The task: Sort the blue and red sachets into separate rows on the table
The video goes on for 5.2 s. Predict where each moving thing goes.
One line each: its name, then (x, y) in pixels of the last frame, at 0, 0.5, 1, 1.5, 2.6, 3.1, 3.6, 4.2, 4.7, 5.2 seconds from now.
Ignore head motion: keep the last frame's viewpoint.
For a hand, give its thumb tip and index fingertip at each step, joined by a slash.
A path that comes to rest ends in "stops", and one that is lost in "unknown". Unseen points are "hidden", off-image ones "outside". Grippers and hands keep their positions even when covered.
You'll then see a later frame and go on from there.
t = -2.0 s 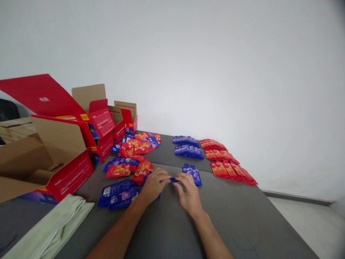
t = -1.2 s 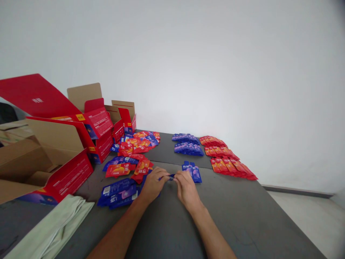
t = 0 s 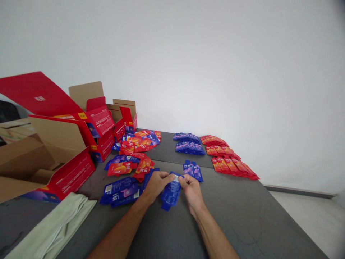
blue sachet: (171, 191) (175, 182) (173, 174) (175, 186) (175, 183) (172, 185) (166, 178) (172, 171) (179, 167) (183, 169)
left hand: (174, 175)/(171, 185) (166, 166)/(168, 176) (168, 175)/(169, 176) (171, 173)/(171, 181) (173, 177)/(171, 182) (172, 171)/(170, 179) (165, 166)/(166, 172) (177, 181)/(174, 182) (180, 173)/(177, 169) (182, 173)/(182, 173)
right hand: (179, 177)/(181, 184) (181, 178)/(180, 180) (176, 184)/(170, 177) (180, 177)/(180, 182) (182, 174)/(183, 184) (180, 176)/(180, 185) (170, 184)/(175, 192) (176, 181)/(177, 186) (189, 176)/(189, 169) (196, 180)/(192, 173)

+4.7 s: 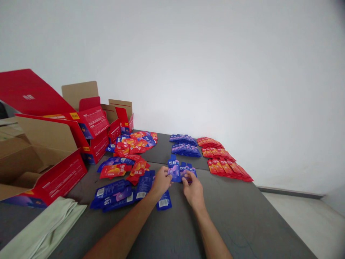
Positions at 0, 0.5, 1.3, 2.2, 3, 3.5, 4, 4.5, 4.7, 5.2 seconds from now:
blue sachet: (164, 200) (164, 200) (164, 200) (164, 200) (164, 189) (162, 177) (167, 172) (160, 179) (160, 181) (154, 185)
left hand: (175, 175)/(172, 172) (177, 176)/(177, 175) (180, 181)/(181, 175) (173, 180)/(175, 176) (167, 184)/(163, 179) (161, 175)/(161, 171) (170, 182)/(167, 177) (166, 177)/(166, 175) (167, 179)/(166, 180) (156, 168)/(155, 177)
right hand: (184, 178)/(185, 172) (191, 182)/(187, 175) (192, 183)/(188, 175) (192, 183)/(186, 172) (169, 189)/(170, 175) (167, 183)/(167, 191) (172, 181)/(173, 189) (168, 185)/(172, 195) (168, 183)/(167, 187) (161, 189)/(161, 193)

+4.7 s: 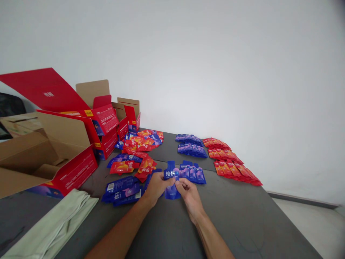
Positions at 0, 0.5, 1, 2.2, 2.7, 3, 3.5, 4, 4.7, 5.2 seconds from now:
blue sachet: (171, 180) (164, 183) (179, 168) stops
blue sachet: hidden hidden hidden hidden hidden (158, 173) (161, 175) (168, 177) (169, 173) (170, 177)
left hand: (176, 178)/(175, 179) (165, 167)/(164, 176) (179, 173)/(176, 164) (186, 180)/(188, 173) (185, 182)/(187, 172) (166, 184)/(164, 176) (158, 178)/(159, 177) (166, 173)/(166, 171) (171, 177)/(169, 167) (166, 172)/(168, 173)
right hand: (178, 182)/(176, 186) (170, 188)/(170, 191) (198, 178)/(194, 173) (199, 183)/(193, 174) (196, 183)/(195, 171) (186, 183)/(182, 175) (172, 201)/(161, 184) (172, 185)/(171, 192) (174, 185)/(176, 172) (178, 184)/(177, 175)

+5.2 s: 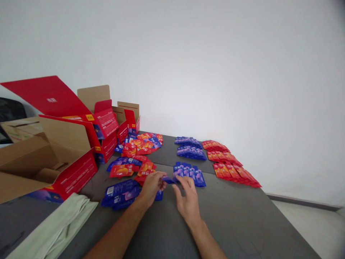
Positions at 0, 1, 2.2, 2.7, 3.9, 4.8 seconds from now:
blue sachet: (169, 180) (183, 182) (199, 179) (184, 188) (177, 175) (179, 170)
left hand: (165, 174)/(167, 175) (171, 180)/(174, 181) (171, 178)/(172, 181) (172, 181)/(171, 184) (171, 179)/(168, 181) (174, 173)/(174, 174)
right hand: (177, 187)/(176, 177) (180, 188)/(173, 183) (181, 186)/(178, 181) (177, 185)/(178, 183) (175, 191)/(167, 184) (193, 184)/(189, 176)

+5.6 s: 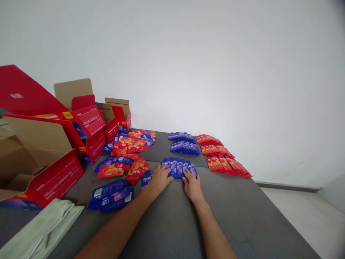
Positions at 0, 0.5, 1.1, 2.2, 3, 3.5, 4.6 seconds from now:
blue sachet: (147, 179) (141, 178) (141, 172) (160, 172) (156, 181) (157, 179) (183, 166)
left hand: (172, 178)/(173, 169) (160, 186)/(156, 177) (147, 175)/(149, 174) (166, 185)/(164, 184) (157, 171)/(152, 167) (158, 175)/(161, 176) (182, 179)/(180, 165)
right hand: (186, 178)/(183, 171) (177, 179)/(170, 176) (162, 187)/(157, 184) (167, 183)/(169, 190) (163, 189)/(167, 196) (165, 188)/(161, 191) (187, 176)/(186, 169)

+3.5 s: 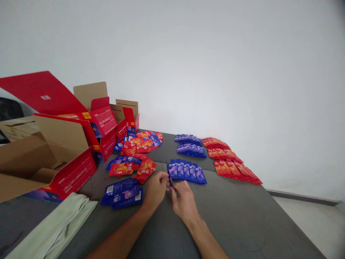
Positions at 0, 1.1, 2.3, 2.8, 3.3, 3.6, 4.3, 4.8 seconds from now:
blue sachet: (170, 179) (189, 168) (185, 170) stops
blue sachet: (118, 188) (118, 188) (118, 188) (118, 188) (114, 190) (115, 194) (161, 187) (170, 188)
left hand: (168, 176)/(170, 177) (190, 181)/(188, 167) (186, 181)/(184, 173) (155, 184)/(153, 176) (140, 188)/(137, 183) (141, 191)/(140, 190) (164, 172)/(164, 180) (169, 169)/(170, 176)
right hand: (175, 189)/(171, 192) (195, 179)/(194, 172) (192, 180)/(189, 173) (163, 186)/(156, 183) unknown

